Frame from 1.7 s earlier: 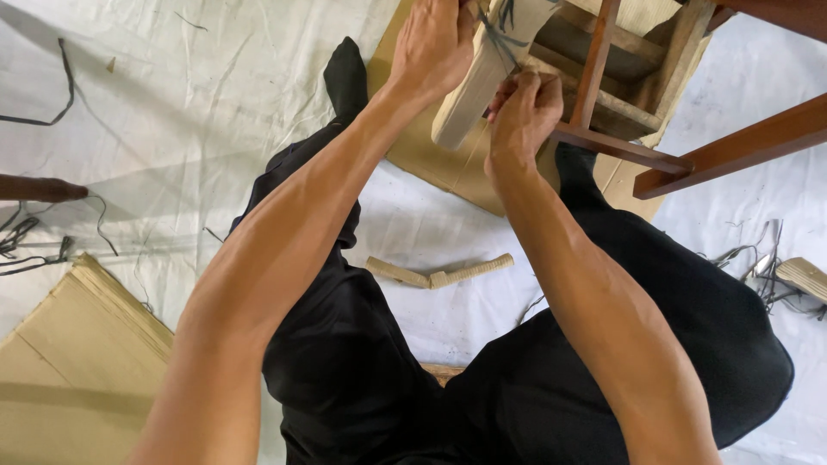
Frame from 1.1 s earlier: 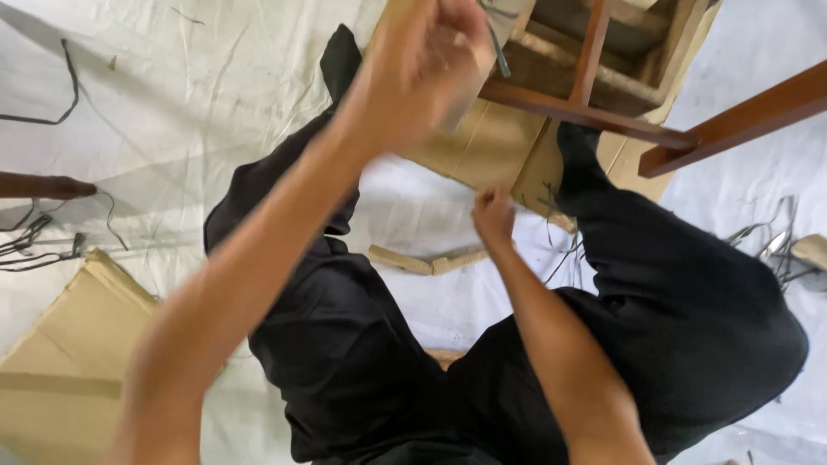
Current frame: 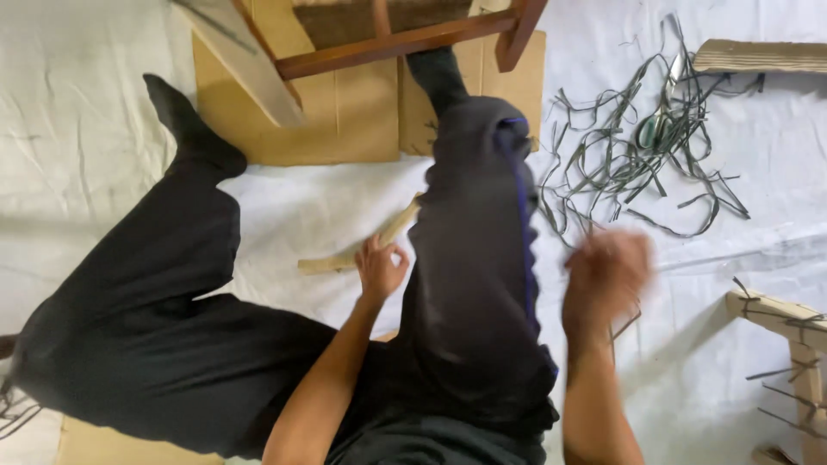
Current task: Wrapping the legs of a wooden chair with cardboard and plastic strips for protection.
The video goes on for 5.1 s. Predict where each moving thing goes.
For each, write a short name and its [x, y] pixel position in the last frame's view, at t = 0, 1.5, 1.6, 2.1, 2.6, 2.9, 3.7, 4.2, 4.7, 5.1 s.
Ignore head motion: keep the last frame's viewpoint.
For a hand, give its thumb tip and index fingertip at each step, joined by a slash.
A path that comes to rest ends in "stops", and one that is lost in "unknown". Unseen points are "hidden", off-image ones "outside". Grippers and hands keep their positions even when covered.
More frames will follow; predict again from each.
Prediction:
thin dark green plastic strip: hidden [596, 121] [573, 105] outside outside outside [176, 88] [145, 79] [128, 73] [133, 59]
narrow folded cardboard piece: [372, 248] [384, 271] stops
left hand: [405, 255]/[399, 248] [218, 337]/[195, 344] [249, 311]/[241, 316] [119, 173]/[115, 183] outside [137, 17]/[140, 20] [119, 74]/[125, 74] [139, 91]/[139, 78] [77, 48]/[93, 40] [101, 60]/[129, 60]
right hand: [563, 242]/[563, 235] [613, 67]/[606, 83] [575, 23]/[572, 55] outside outside outside [181, 82]/[177, 76] [163, 79]/[139, 67] [143, 73]/[154, 69] [136, 68]/[157, 68]

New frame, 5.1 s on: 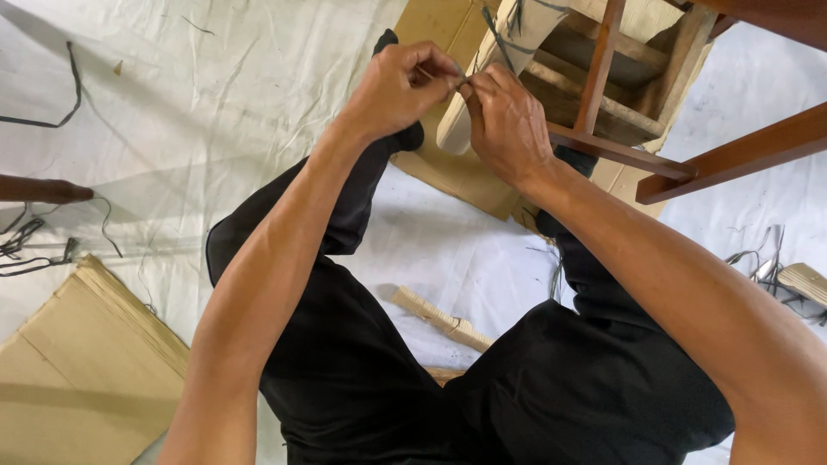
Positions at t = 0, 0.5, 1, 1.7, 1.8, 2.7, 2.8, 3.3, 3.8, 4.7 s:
thin dark green plastic strip: [463, 79] [463, 84] [475, 69] [486, 77] [488, 71] [482, 62] [482, 62] [468, 68] [464, 71] [474, 83]
left hand: [438, 63]/[452, 74] [443, 86]/[450, 79] [474, 71]/[464, 79] [462, 22]/[470, 42] [460, 12]/[468, 29] [474, 74]/[480, 65] [470, 65]/[475, 58] [446, 50]/[448, 40] [461, 69]/[447, 58] [470, 82]/[475, 63]
right hand: [463, 89]/[471, 96] [465, 90]/[472, 92] [486, 83]/[486, 81] [507, 114]/[511, 121] [521, 107]/[523, 115] [489, 50]/[494, 47] [491, 56]/[492, 51] [472, 77]/[475, 74] [477, 79]/[473, 69] [481, 84]/[477, 77]

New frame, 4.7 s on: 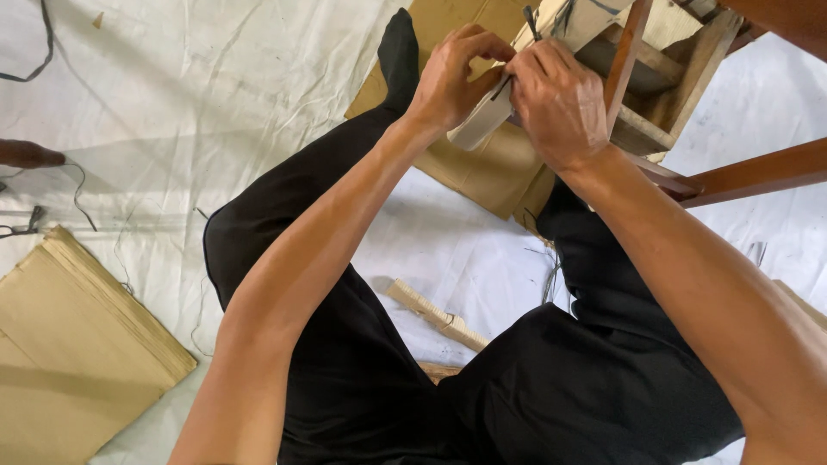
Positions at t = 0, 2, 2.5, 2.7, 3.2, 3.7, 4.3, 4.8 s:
thin dark green plastic strip: [508, 75] hidden hidden hidden hidden hidden [516, 52] [516, 52]
dark green plastic strip: hidden hidden hidden hidden [655, 333] [746, 371] [555, 122] [518, 73]
left hand: [502, 73]/[511, 54] [479, 74]/[478, 67] [446, 203]/[444, 199] [454, 220]/[452, 221] [455, 225]/[452, 216] [426, 214]/[426, 207] [451, 78]/[450, 85] [479, 6]/[496, 22]

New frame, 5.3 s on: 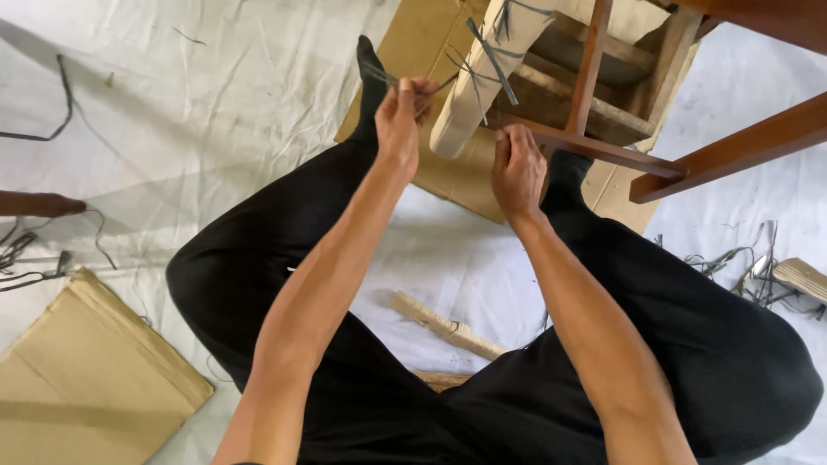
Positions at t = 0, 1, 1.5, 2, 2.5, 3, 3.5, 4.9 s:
dark green plastic strip: [446, 83] [428, 108] [437, 125] [431, 123] [444, 120] [436, 118] [437, 115] [464, 108]
left hand: [404, 80]/[422, 85] [414, 127]/[413, 116] [430, 143]/[430, 132] [412, 110]/[433, 90] [439, 121]/[442, 109] [427, 118]/[424, 113] [421, 118]/[419, 114] [456, 104]/[461, 109]
right hand: [500, 134]/[501, 137] [451, 126]/[458, 126] [445, 122]/[442, 108] [438, 124]/[434, 114] [441, 118]/[439, 112] [440, 115]/[440, 109] [450, 108]/[452, 109] [463, 119]/[464, 113]

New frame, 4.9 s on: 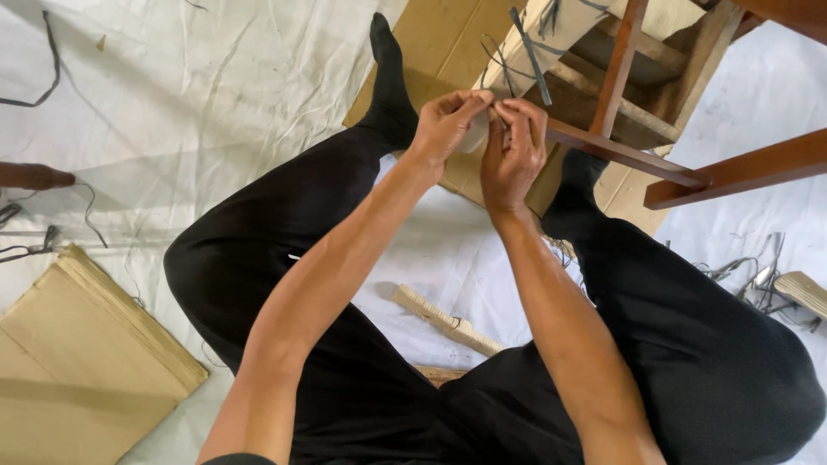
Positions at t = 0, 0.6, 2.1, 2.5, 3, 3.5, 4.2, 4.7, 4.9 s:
dark green plastic strip: [495, 102] [476, 88] [485, 102] [480, 102] [477, 105] [480, 106] [485, 106] [486, 110] [483, 113]
left hand: [485, 96]/[489, 102] [454, 57]/[457, 61] [473, 88]/[476, 84] [469, 88]/[470, 93] [474, 92]/[470, 108] [468, 98]/[463, 100] [477, 102]/[477, 94] [475, 109]/[472, 104] [471, 107]/[469, 102]
right hand: [494, 115]/[497, 109] [494, 124]/[491, 131] [492, 110]/[484, 114] [480, 115]/[469, 122] [463, 113]/[459, 123] [475, 113]/[469, 115] [493, 107]/[478, 112] [491, 109]/[477, 118] [490, 116]/[481, 121]

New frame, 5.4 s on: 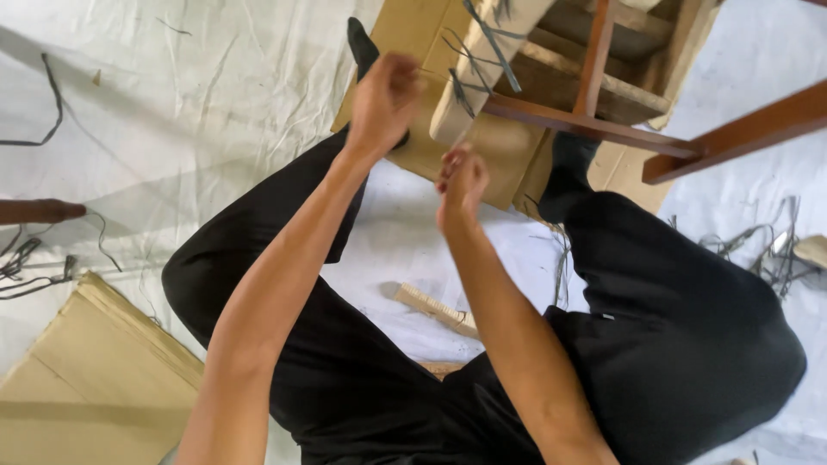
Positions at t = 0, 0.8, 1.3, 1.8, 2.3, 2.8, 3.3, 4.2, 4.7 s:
dark green plastic strip: hidden hidden hidden hidden hidden hidden outside [474, 281] [487, 286]
left hand: [418, 87]/[411, 74] [396, 251]/[393, 237] [433, 264]/[425, 263] [477, 300]/[448, 295] [481, 290]/[452, 292] [466, 278]/[453, 272] [474, 275]/[482, 265] [468, 300]/[467, 287] [462, 311]/[459, 306]
right hand: [465, 149]/[455, 153] [575, 414]/[556, 400] [621, 323]/[622, 320] [607, 343]/[615, 344] [638, 315]/[654, 312] [677, 327]/[710, 324] [698, 455]/[741, 409] [478, 298]/[466, 282] [497, 273]/[476, 280]

